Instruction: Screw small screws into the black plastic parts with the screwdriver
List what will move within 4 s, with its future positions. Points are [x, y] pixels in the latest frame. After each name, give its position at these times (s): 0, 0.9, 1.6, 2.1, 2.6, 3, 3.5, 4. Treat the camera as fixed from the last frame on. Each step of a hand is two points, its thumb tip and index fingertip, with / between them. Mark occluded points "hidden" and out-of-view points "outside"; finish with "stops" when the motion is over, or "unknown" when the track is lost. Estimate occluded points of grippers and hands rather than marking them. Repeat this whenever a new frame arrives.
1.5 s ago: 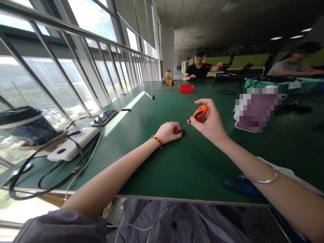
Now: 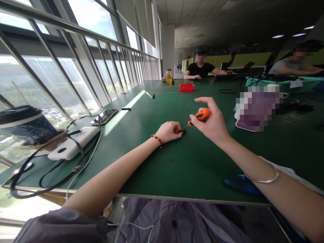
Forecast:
orange and black screwdriver: [199, 117] [199, 119] [196, 114] [195, 114] [194, 113] [199, 119] [198, 119] [208, 113]
right hand: [190, 118]/[194, 103] [187, 117]/[191, 111] [190, 119]/[193, 103] [189, 120]/[193, 102] [190, 120]/[195, 100] [190, 119]/[191, 109] [189, 119]/[190, 112] [198, 109]/[195, 114]

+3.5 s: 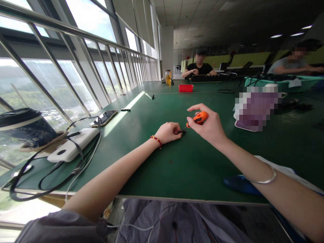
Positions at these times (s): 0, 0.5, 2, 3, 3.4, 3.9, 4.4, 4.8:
orange and black screwdriver: [197, 119] [207, 114] [187, 127] stops
right hand: [188, 120]/[189, 113] [196, 109]/[194, 114] [185, 130]/[183, 128] stops

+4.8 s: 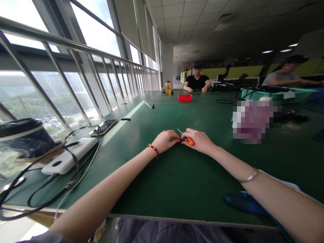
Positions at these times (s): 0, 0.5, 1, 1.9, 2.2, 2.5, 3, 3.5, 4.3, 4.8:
orange and black screwdriver: [188, 140] [187, 141] [187, 141] [200, 123] [200, 123] [201, 122] [200, 124] [199, 124] [200, 124] [201, 121]
right hand: [183, 143]/[182, 141] [183, 144]/[184, 142] [183, 143]/[182, 141] [191, 122]/[197, 128] [192, 123]/[197, 128] [192, 122]/[197, 128] [192, 123]/[196, 129] [191, 123]/[196, 129] [191, 125]/[195, 127] [192, 124]/[198, 120]

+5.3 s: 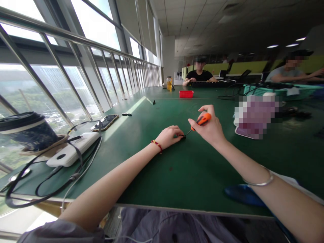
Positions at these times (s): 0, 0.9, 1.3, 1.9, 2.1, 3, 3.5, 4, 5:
orange and black screwdriver: [201, 122] [199, 118] [200, 121] [195, 133] [194, 133] [203, 125] [198, 131] stops
small black plastic part: [181, 136] [181, 136] [181, 136] [181, 136] [182, 136] [182, 138] [181, 137] [161, 124] [135, 126]
left hand: [182, 137]/[183, 137] [182, 137]/[183, 138] [182, 137]/[183, 137] [182, 135]/[182, 136] [181, 133]/[182, 134] [183, 140]/[181, 140] [182, 140]/[182, 140] [162, 127]/[161, 128] [135, 123]/[133, 124]
right hand: [190, 122]/[198, 114] [189, 124]/[195, 113] [191, 125]/[193, 115] [188, 134]/[186, 133] [186, 135]/[185, 132] [196, 126]/[194, 126] [195, 133]/[192, 130] stops

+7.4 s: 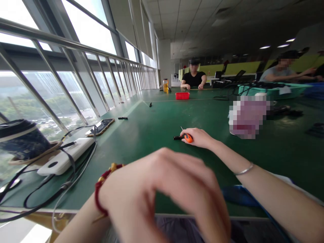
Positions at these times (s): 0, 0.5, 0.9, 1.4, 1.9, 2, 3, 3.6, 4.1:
orange and black screwdriver: [187, 137] [187, 136] [187, 136] [193, 126] [195, 117] [196, 116] [196, 121] [196, 125] [196, 126]
right hand: [184, 140]/[181, 138] [184, 141]/[181, 138] [183, 140]/[181, 137] [188, 127]/[187, 125] [189, 119]/[192, 122] [189, 118]/[194, 122] [187, 120]/[192, 124] [186, 124]/[189, 123] [184, 124]/[188, 123]

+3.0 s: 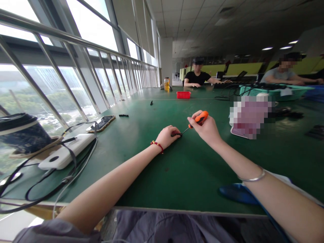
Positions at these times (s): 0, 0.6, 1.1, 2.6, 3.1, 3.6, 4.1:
right hand: [189, 118]/[193, 122] [187, 122]/[190, 121] [186, 123]/[190, 121] [188, 121]/[195, 115] [189, 123]/[194, 115] [188, 124]/[194, 118] [190, 118]/[195, 121]

